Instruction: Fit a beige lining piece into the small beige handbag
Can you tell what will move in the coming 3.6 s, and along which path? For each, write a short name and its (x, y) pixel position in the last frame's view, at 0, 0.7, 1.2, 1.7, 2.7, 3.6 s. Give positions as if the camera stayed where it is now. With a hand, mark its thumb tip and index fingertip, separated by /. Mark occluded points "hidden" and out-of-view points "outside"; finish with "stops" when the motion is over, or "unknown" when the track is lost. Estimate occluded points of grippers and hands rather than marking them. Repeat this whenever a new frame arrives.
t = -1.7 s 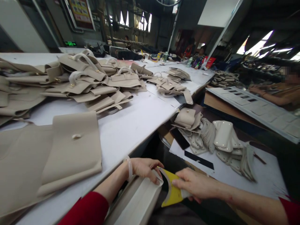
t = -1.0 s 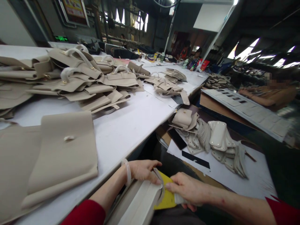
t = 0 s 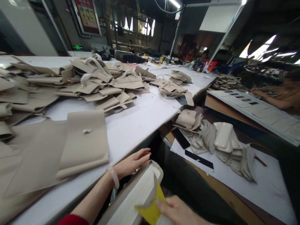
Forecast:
small beige handbag: (134, 197) (142, 193) (147, 186) (143, 192) (149, 181) (149, 186)
yellow scraper tool with white handle: (154, 208) (149, 157) (145, 157) (147, 159) (156, 154) (159, 156)
left hand: (152, 156)/(152, 151) (149, 163)/(153, 161) (149, 163)/(154, 167) (152, 163)/(155, 167) (152, 164)/(147, 152) (153, 162)/(154, 162)
right hand: (157, 195)/(158, 218) (148, 155)/(146, 169) (168, 160)/(154, 177) (149, 161)/(151, 163) (145, 154)/(151, 150) (147, 157)/(153, 154)

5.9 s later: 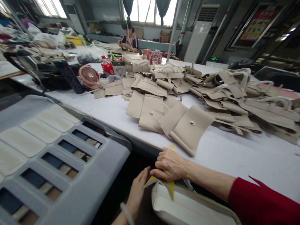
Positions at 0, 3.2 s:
yellow scraper tool with white handle: (165, 179) outside
left hand: (148, 168)/(152, 166) (153, 167)/(159, 165)
right hand: (151, 173)/(162, 170) (160, 210)/outside

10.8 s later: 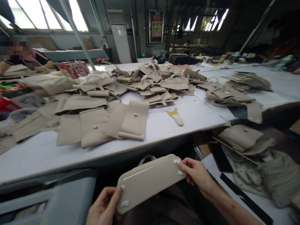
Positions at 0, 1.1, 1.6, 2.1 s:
beige oval base panel with white tabs: (150, 182) (153, 174) stops
left hand: (124, 185)/(121, 194) (121, 178)/(117, 193) unknown
right hand: (178, 161)/(182, 170) (174, 158)/(183, 168) stops

